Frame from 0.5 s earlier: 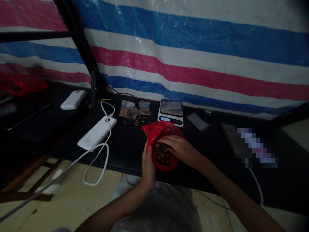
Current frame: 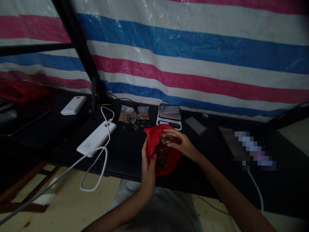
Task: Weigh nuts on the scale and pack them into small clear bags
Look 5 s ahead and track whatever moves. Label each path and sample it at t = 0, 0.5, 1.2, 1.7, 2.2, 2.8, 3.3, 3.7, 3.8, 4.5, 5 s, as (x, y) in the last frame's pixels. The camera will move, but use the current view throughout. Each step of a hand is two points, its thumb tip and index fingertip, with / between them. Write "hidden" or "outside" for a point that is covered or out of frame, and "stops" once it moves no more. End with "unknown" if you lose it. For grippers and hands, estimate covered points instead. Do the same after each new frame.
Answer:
red plastic bag of nuts: (162, 151) (169, 157) stops
small clear plastic cup: (166, 139) (178, 115) (189, 117) (189, 117) (187, 116) (183, 116) (183, 115) (193, 115) (193, 115) (190, 120) (186, 128)
small clear zip bag: (170, 110) (170, 110) (174, 110) (174, 111) (174, 112) (175, 114) (176, 114) (178, 112) (177, 112) (172, 109) (170, 108)
left hand: (154, 152)/(147, 140) (159, 173)/(155, 158) (177, 116)/(177, 105) (177, 118)/(177, 108) (180, 120)/(180, 110) (185, 125)/(185, 116) (186, 124)/(185, 116) (183, 118)/(182, 110) (182, 118)/(181, 110) (178, 110)/(177, 103) (175, 108)/(174, 103)
right hand: (167, 144)/(163, 132) (178, 120)/(178, 111) (184, 117)/(189, 113) (184, 117)/(188, 112) (183, 118)/(185, 112) (187, 120)/(183, 112) (188, 120)/(183, 113) (191, 117)/(195, 106) (191, 117)/(193, 108) (187, 122)/(188, 115) (197, 121)/(193, 113)

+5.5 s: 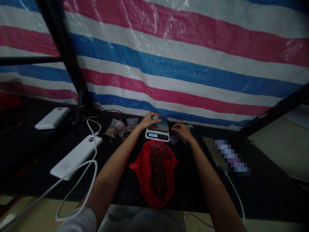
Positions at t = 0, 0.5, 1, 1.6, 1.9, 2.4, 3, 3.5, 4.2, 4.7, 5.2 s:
small clear plastic cup: (174, 139) (174, 139) (174, 139) (174, 139) (174, 139) (174, 139) (174, 139) (174, 139) (174, 139) (175, 138) (159, 184)
small clear zip bag: (156, 120) (155, 119) (156, 119) (155, 119) (156, 119) (160, 120) (162, 122) (162, 122) (158, 124) stops
left hand: (161, 121)/(160, 116) (160, 120)/(159, 116) (160, 119)/(159, 115) (159, 119)/(158, 115) (160, 120)/(160, 116) (165, 122)/(163, 118) (168, 124)/(167, 119) (168, 124)/(167, 120) (154, 131)/(153, 135) (155, 151)/(152, 146) (158, 154)/(154, 154)
right hand: (172, 128)/(172, 129) (170, 127)/(169, 126) (171, 119)/(170, 118) (161, 120)/(161, 121) (163, 116)/(162, 116) (163, 117)/(161, 119) (168, 120)/(164, 118) (168, 118)/(165, 118) (172, 145)/(171, 132) (173, 142)/(172, 135) (164, 185)/(157, 176)

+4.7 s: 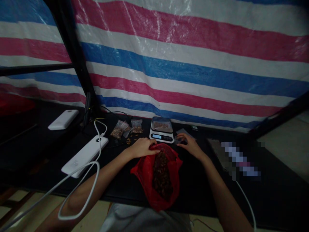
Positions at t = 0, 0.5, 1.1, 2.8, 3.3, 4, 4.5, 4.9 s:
red plastic bag of nuts: (159, 175) (159, 179) (169, 176) (154, 165) (156, 178) (157, 178) (166, 176) (164, 174)
small clear plastic cup: (180, 140) (164, 184) hidden (166, 149) (181, 124) (178, 127) stops
left hand: (160, 152)/(156, 147) (162, 156)/(158, 155) (164, 145)/(168, 149) (158, 137)/(160, 142) (169, 157)/(171, 153) (171, 157)/(175, 157) (180, 157)/(184, 158) (170, 132)/(172, 122)
right hand: (177, 144)/(177, 136) (169, 186)/(161, 176) (190, 170)/(180, 168) (165, 157)/(163, 145) (179, 123)/(181, 119) (175, 128)/(177, 123) stops

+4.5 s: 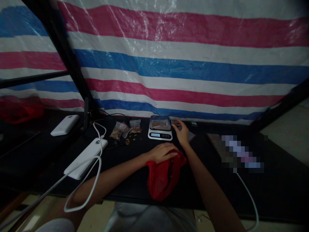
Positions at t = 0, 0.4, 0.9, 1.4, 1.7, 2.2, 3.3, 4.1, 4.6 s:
small clear plastic cup: (176, 124) (177, 124) (178, 123) (177, 118) (174, 120) (172, 122) (178, 125) (176, 127) (174, 127)
left hand: (177, 153)/(181, 154) (167, 129)/(168, 119) (169, 122)/(169, 115) (170, 123)/(172, 116) (170, 127)/(172, 118) (170, 129)/(173, 119) (167, 124)/(168, 116) (147, 128)/(148, 129) (147, 129)/(149, 130)

